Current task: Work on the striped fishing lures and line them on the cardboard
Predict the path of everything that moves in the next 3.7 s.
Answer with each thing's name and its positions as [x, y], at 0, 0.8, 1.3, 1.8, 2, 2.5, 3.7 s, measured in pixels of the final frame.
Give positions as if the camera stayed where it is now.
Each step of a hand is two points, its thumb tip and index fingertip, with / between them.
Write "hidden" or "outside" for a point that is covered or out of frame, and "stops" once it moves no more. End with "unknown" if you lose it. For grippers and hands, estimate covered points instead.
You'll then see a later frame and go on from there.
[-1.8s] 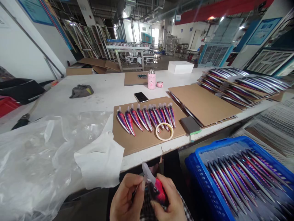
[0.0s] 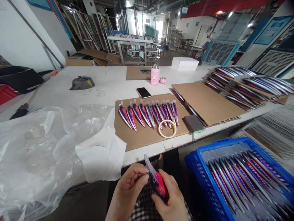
left hand: [148, 176]/[146, 173] [148, 173]/[146, 171] [147, 176]/[145, 177] [147, 176]/[149, 178] [148, 174]/[149, 180] [145, 172]/[144, 180] [148, 174]/[145, 183]

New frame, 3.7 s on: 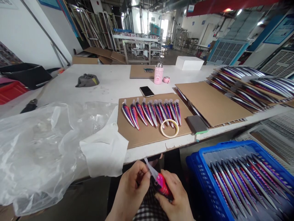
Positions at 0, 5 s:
pink and purple striped fishing lure: [178, 112] [139, 190]
left hand: [149, 172]/[146, 181] [107, 175]/[106, 176]
right hand: [162, 193]/[160, 172] [151, 184]/[137, 170]

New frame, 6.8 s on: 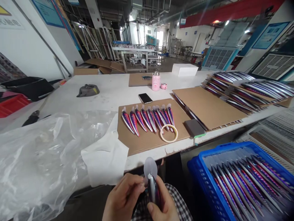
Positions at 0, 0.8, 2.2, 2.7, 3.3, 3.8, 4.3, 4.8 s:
pink and purple striped fishing lure: [153, 189] [154, 191] [153, 197] [153, 195] [153, 195] [153, 197] [154, 197] [156, 197]
left hand: [142, 184]/[142, 185] [142, 185]/[144, 180] [144, 180]/[142, 180] [135, 183]/[139, 179] [142, 182]/[140, 178] [143, 184]/[139, 182] [143, 185]/[141, 184] [142, 182]/[142, 191]
right hand: [150, 205]/[154, 177] [154, 210]/[153, 179] [154, 215]/[152, 183] [153, 211]/[152, 182] [154, 209]/[152, 183] [155, 211]/[150, 184] [157, 214]/[151, 184] [157, 209]/[152, 183]

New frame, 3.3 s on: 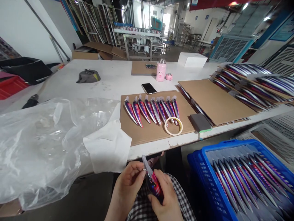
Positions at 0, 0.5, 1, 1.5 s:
left hand: [145, 172]/[143, 168] [146, 174]/[142, 172] [146, 175]/[144, 174] [146, 173]/[145, 180]

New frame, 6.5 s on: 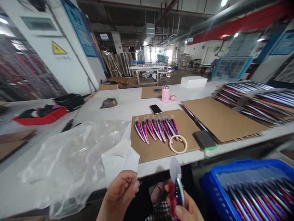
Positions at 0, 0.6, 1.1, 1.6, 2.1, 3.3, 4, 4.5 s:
pink and purple striped fishing lure: [178, 193] [172, 204] [171, 206] [170, 208] [168, 211] [168, 217] [168, 211] [168, 211]
left hand: [137, 181]/[134, 178] [158, 188]/[153, 188] [160, 190]/[160, 191] [159, 191]/[160, 190] [159, 193]/[160, 192] [159, 199]/[159, 199] [157, 192]/[160, 192] [158, 194]/[162, 190]
right hand: [179, 213]/[167, 189] [168, 219]/[169, 189] [168, 220]/[168, 191] outside/[169, 193] outside/[167, 192] outside/[165, 197] outside/[166, 194] outside/[167, 194]

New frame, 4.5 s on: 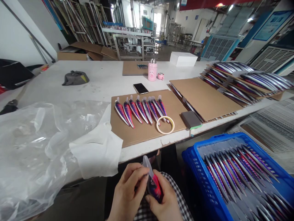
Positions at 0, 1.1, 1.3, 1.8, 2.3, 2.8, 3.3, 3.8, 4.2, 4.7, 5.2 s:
pink and purple striped fishing lure: [154, 186] [155, 185] [155, 185] [157, 186] [161, 190] [159, 186] [158, 185] [157, 186] [157, 185] [157, 187] [157, 189]
left hand: [144, 177]/[148, 173] [147, 175]/[145, 171] [147, 175]/[145, 171] [150, 183]/[149, 177] [155, 187]/[155, 182] [151, 181]/[149, 176] [150, 181]/[151, 176] [150, 182]/[150, 179] [149, 181]/[151, 183] [148, 181]/[147, 189] [150, 178]/[149, 181]
right hand: [152, 199]/[153, 173] [154, 195]/[155, 171] [153, 198]/[153, 172] [151, 190]/[148, 187] [154, 186]/[153, 191] [155, 187]/[150, 176] [152, 188]/[150, 174] [150, 191]/[148, 177] [151, 189]/[148, 176] [150, 193]/[148, 179] [149, 198]/[147, 175]

